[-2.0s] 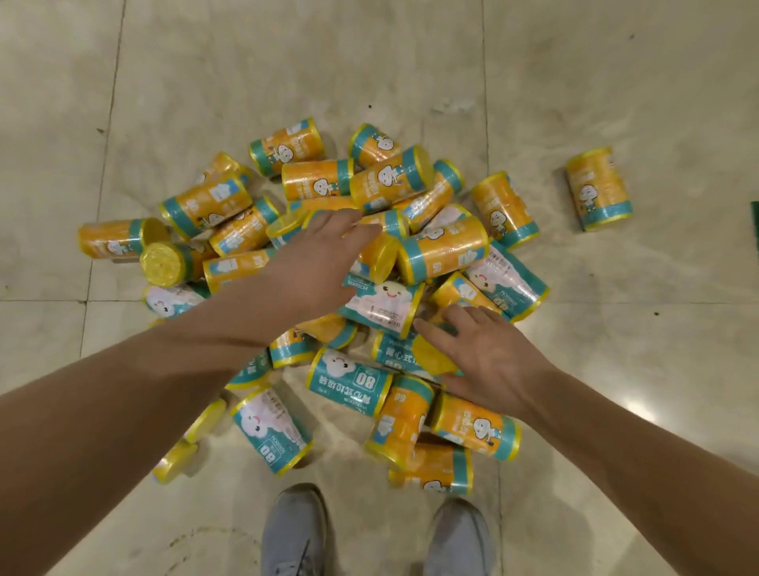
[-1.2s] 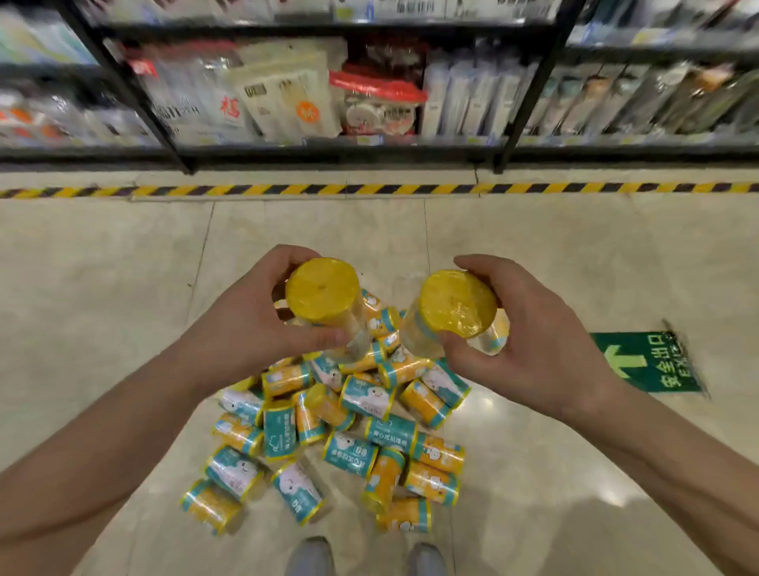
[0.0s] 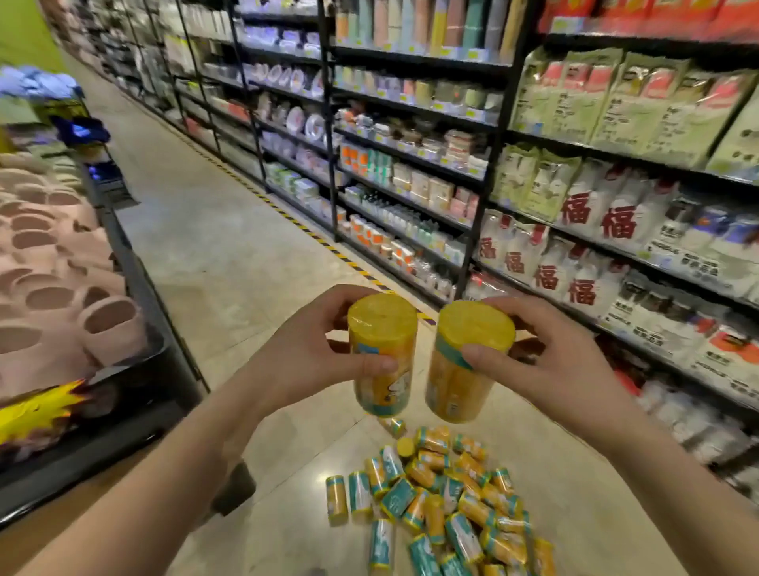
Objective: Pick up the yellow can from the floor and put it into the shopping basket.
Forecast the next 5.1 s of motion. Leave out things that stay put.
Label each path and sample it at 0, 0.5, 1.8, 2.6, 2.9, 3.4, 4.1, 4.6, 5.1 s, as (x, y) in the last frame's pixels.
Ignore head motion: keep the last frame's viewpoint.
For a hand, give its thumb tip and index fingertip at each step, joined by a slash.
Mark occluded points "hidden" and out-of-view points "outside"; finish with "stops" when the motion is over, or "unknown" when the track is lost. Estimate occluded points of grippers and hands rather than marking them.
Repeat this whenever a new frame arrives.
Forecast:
orange can-shaped roll with yellow ends: (383, 352) outside hidden hidden outside outside outside outside outside
orange can-shaped roll with yellow ends: (467, 359) outside hidden outside outside outside outside outside outside
left hand: (381, 371)/(371, 305) outside unknown
right hand: (459, 357)/(463, 312) outside unknown

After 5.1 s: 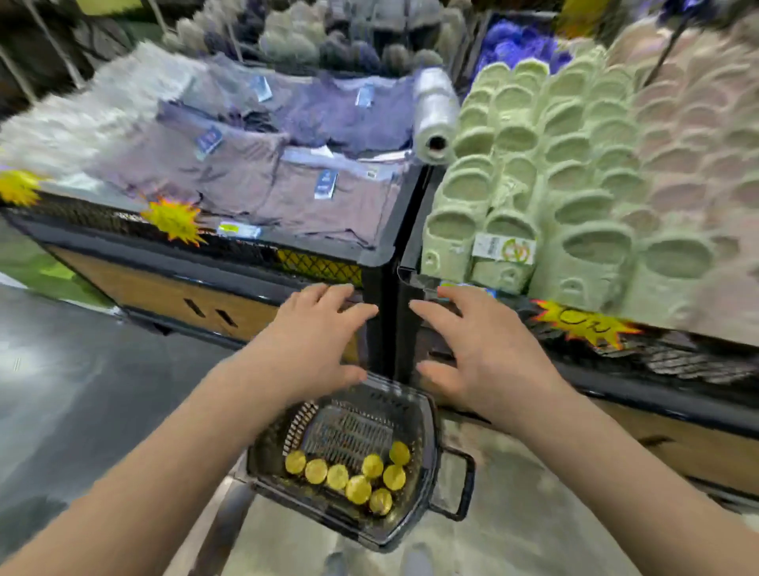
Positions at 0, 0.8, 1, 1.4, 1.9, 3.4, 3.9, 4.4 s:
left hand: (371, 373)/(382, 300) outside outside unknown
right hand: (421, 371)/(415, 303) outside unknown

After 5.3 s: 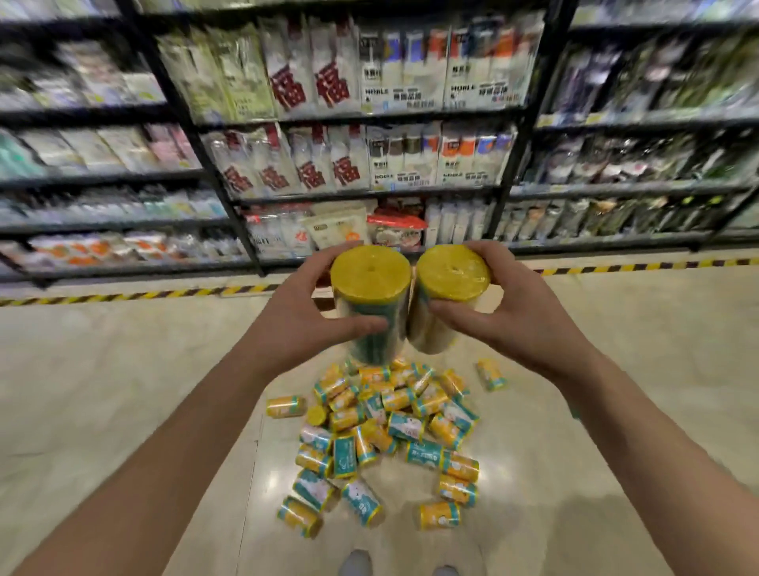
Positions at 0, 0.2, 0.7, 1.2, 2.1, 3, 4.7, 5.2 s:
teal can-shaped roll with yellow ends: (372, 302) (343, 295) (198, 520) hidden hidden hidden hidden hidden
orange can-shaped roll with yellow ends: (445, 295) (427, 293) (300, 430) hidden hidden hidden outside outside
left hand: (386, 323)/(361, 243) (348, 321)/(319, 223) outside/(90, 471) unknown
right hand: (430, 310)/(451, 257) (410, 308)/(425, 237) (286, 504)/(242, 380) unknown

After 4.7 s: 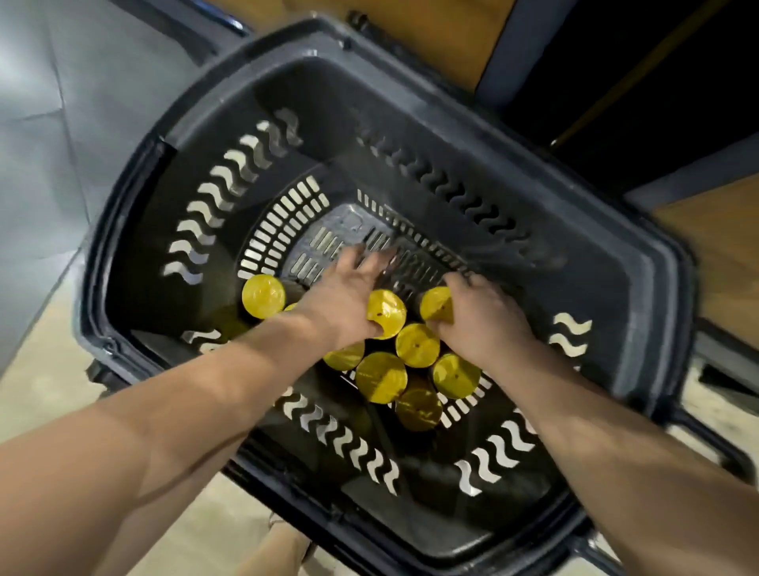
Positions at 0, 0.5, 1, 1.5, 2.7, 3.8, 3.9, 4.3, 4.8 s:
teal can-shaped roll with yellow ends: (382, 312) (397, 319) stops

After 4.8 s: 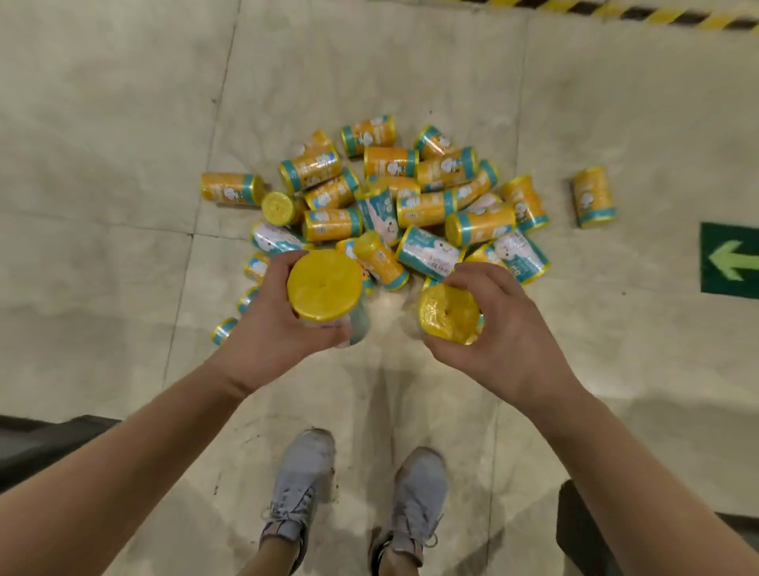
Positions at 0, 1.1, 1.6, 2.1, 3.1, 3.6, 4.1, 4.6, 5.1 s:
teal can-shaped roll with yellow ends: (328, 295) hidden hidden hidden hidden outside outside outside outside
orange can-shaped roll with yellow ends: (449, 314) hidden hidden hidden hidden outside outside outside outside

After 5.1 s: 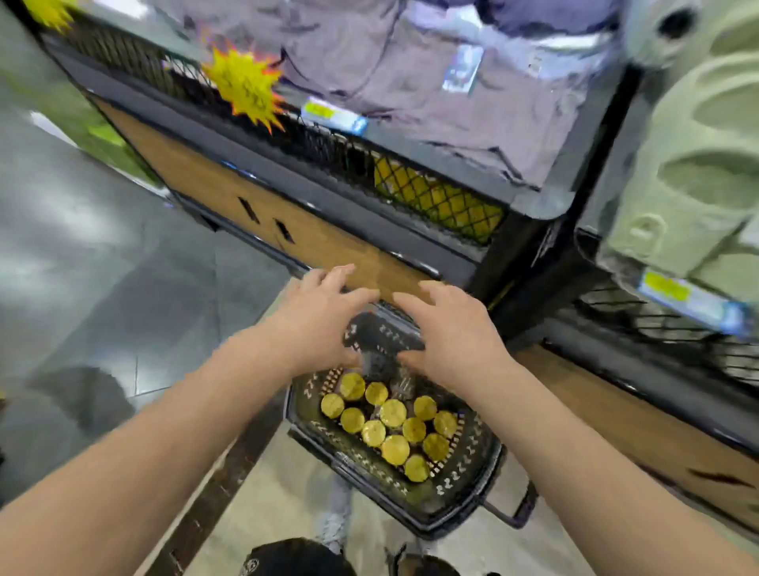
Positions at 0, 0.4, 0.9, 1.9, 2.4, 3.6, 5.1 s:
left hand: (367, 357)/(384, 282) (638, 338)/(755, 142) unknown
right hand: (397, 351)/(398, 281) (720, 329)/outside unknown

